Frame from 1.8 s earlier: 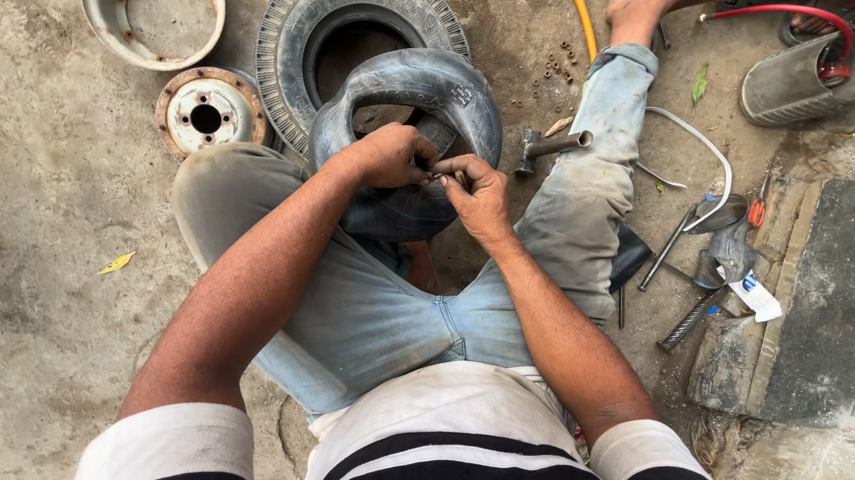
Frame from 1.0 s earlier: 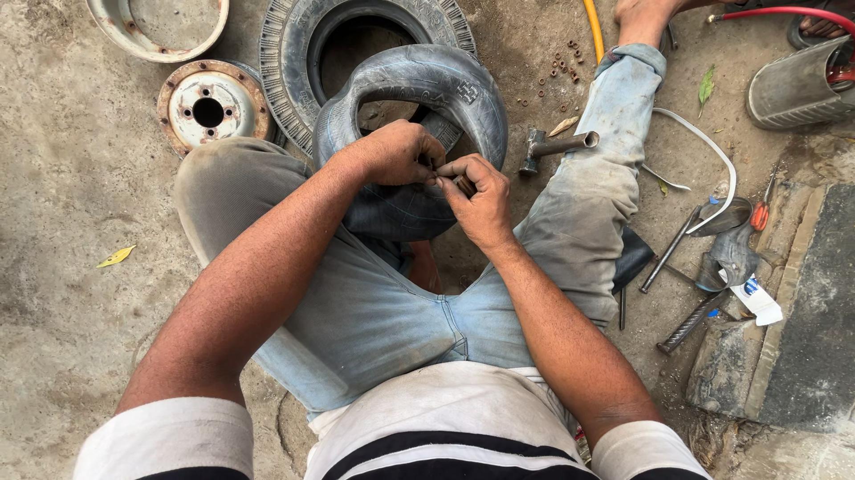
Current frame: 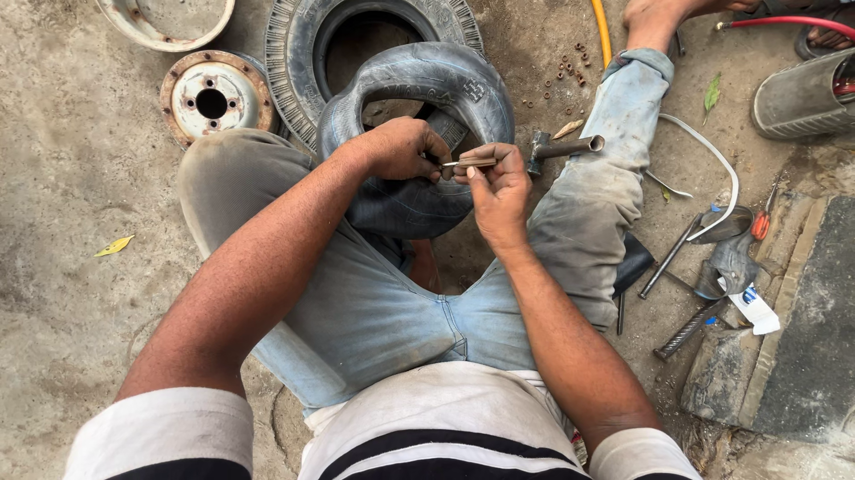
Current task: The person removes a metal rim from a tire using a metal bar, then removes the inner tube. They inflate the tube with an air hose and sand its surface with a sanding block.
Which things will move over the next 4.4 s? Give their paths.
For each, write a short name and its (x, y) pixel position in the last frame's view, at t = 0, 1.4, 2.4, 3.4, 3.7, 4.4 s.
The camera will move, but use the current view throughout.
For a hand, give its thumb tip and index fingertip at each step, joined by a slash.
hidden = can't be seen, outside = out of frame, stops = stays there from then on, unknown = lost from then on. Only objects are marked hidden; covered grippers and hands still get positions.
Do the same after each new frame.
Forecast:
black rubber inner tube: (415, 137) (415, 128) (415, 124) (421, 115) (421, 113) (411, 69)
small metal valve tool: (469, 164) (463, 164) (458, 156) (468, 153) (505, 162) (492, 198)
left hand: (437, 182)/(447, 173) (437, 168)/(445, 157) (435, 168)/(446, 157) (437, 163)/(441, 146) (438, 132)/(426, 134) (422, 136)/(417, 126)
right hand: (471, 166)/(480, 150) (447, 171)/(461, 162) (447, 158)/(466, 166) (466, 149)/(481, 150) (500, 163)/(506, 152) (525, 177)/(516, 161)

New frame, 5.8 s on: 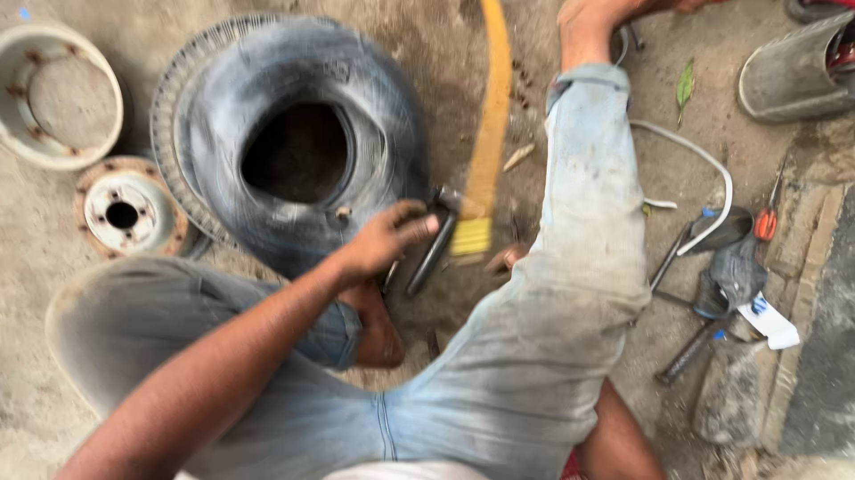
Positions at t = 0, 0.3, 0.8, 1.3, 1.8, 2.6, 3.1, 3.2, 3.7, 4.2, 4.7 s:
black rubber inner tube: (305, 147) (305, 147) (305, 147) (281, 141) (76, 295) outside (94, 354) (86, 334) (174, 188) (200, 209) (209, 232)
yellow air hose: (492, 120) (421, 141) (344, 156) (268, 160) (160, 205) (4, 124) (323, 240) (336, 260) (235, 332) outside outside
left hand: (430, 227)/(422, 216) (420, 235)/(418, 233) (386, 221)/(383, 213) (288, 155)/(296, 150) (48, 285)/(59, 282) outside outside outside outside/(96, 84) (141, 178)/(201, 188) (117, 229)/(189, 232)
right hand: (587, 118)/(588, 120) (650, 244)/(652, 247) (372, 333)/(367, 320) (507, 401)/(521, 397) outside outside (300, 458)/(302, 423) (362, 452)/(364, 436) outside (280, 202)/(282, 218) (241, 247)/(233, 243)

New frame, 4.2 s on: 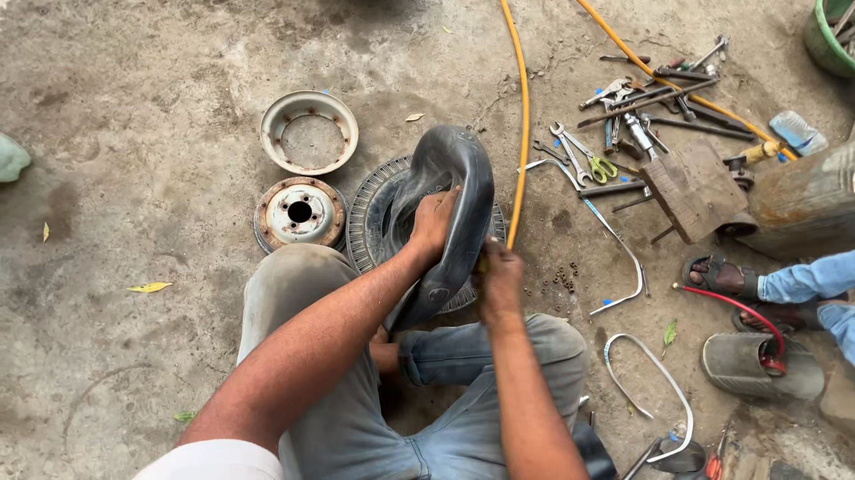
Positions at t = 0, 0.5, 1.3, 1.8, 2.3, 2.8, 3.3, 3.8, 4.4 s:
black rubber inner tube: (444, 224) (452, 235) (465, 244) (469, 242) (472, 235) (486, 239) (488, 245) (509, 219) (509, 221)
yellow air hose: (524, 140) (530, 145) (527, 112) (532, 117) (530, 92) (528, 90) (531, 84) (533, 63) (533, 66)
left hand: (458, 190)/(461, 213) (459, 201)/(461, 226) (484, 211)/(482, 233) (485, 208)/(477, 236) (475, 200)/(482, 228) (482, 192)/(500, 232) (517, 210)/(497, 210) (518, 254)/(478, 205) (508, 258)/(477, 206)
right hand: (485, 245)/(476, 255) (464, 252)/(459, 249) (468, 261)/(468, 246) (461, 261)/(468, 243) (463, 260)/(466, 243) (479, 259)/(478, 244) (502, 249)/(491, 238) (531, 238)/(507, 233) (513, 238)/(499, 230)

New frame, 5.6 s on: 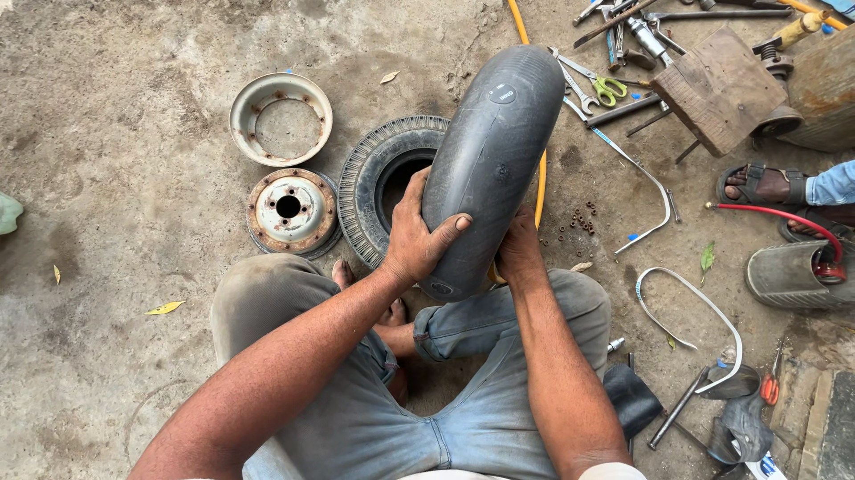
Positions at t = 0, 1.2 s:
black rubber inner tube: (490, 167) (507, 176)
yellow air hose: (542, 180) (437, 298)
left hand: (471, 221)/(443, 165) (467, 229)/(468, 142)
right hand: (491, 205)/(480, 200) (628, 277)/(546, 262)

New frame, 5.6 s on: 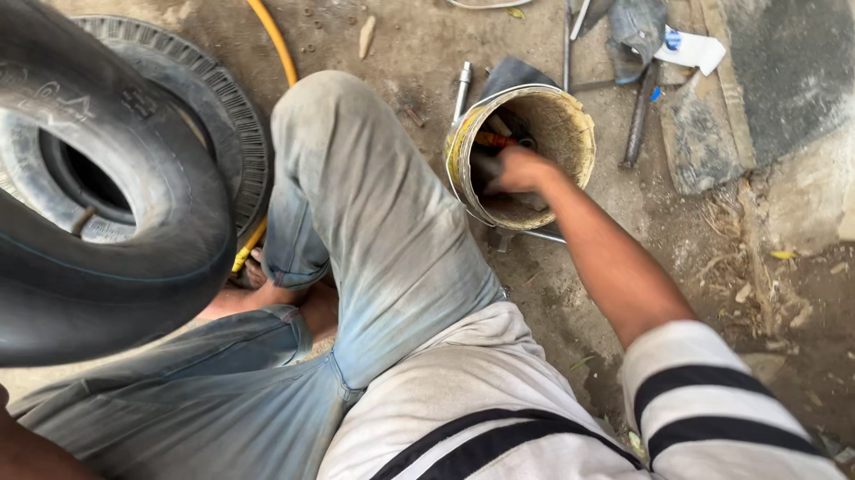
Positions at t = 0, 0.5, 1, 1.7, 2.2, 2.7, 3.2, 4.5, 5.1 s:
black rubber inner tube: hidden (4, 201) outside outside outside outside outside outside (34, 245)
wooden block: hidden (545, 113) (344, 158) (246, 371) (300, 127) (319, 104) (293, 132) (278, 134) (154, 209)
maroon sandpaper: hidden (502, 86) (273, 146) (290, 132) (223, 114) (303, 97) (279, 152) (263, 146) (142, 232)
right hand: (489, 192)/(505, 176) (519, 107)/(518, 88) (302, 170)/(295, 117) (216, 332)/(213, 307) (268, 47)/(244, 27) outside (224, 119)/(224, 19) (255, 123)/(212, 47) (128, 206)/(76, 158)

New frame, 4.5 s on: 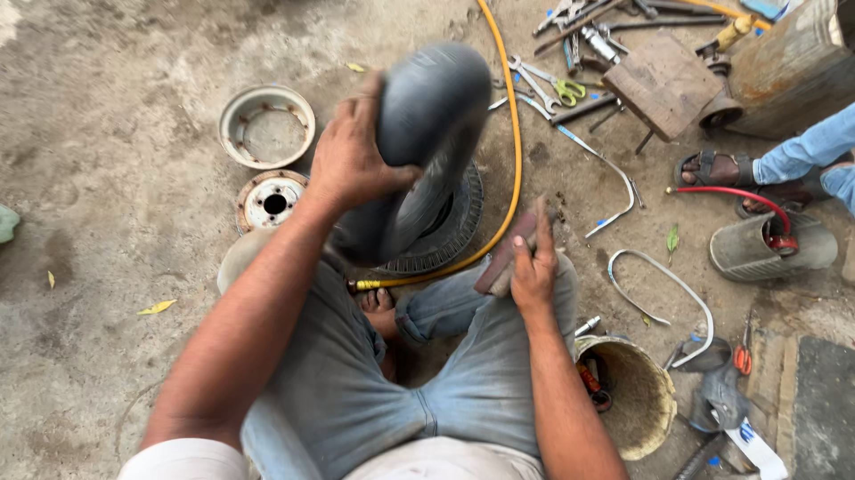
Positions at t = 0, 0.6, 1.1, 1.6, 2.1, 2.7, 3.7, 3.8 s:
black rubber inner tube: (412, 149) (437, 201) (419, 207) (417, 205) (428, 206) stops
wooden block: (521, 253) (545, 245) (494, 265) (559, 198) (627, 189) (527, 245) (543, 241) (487, 264)
maroon sandpaper: (508, 251) (524, 245) (474, 270) (531, 209) (596, 195) (510, 242) (521, 242) (465, 267)
left hand: (417, 180)/(375, 61) (511, 189)/(514, 146) (513, 168)/(500, 158) (517, 172)/(525, 169) (511, 171)/(524, 163) stops
right hand: (518, 240)/(539, 205) (535, 235)/(547, 212) (531, 217)/(535, 199) (560, 181)/(580, 163) (628, 161)/(646, 157) (526, 233)/(548, 211) (557, 209)/(568, 188) (489, 260)/(503, 240)

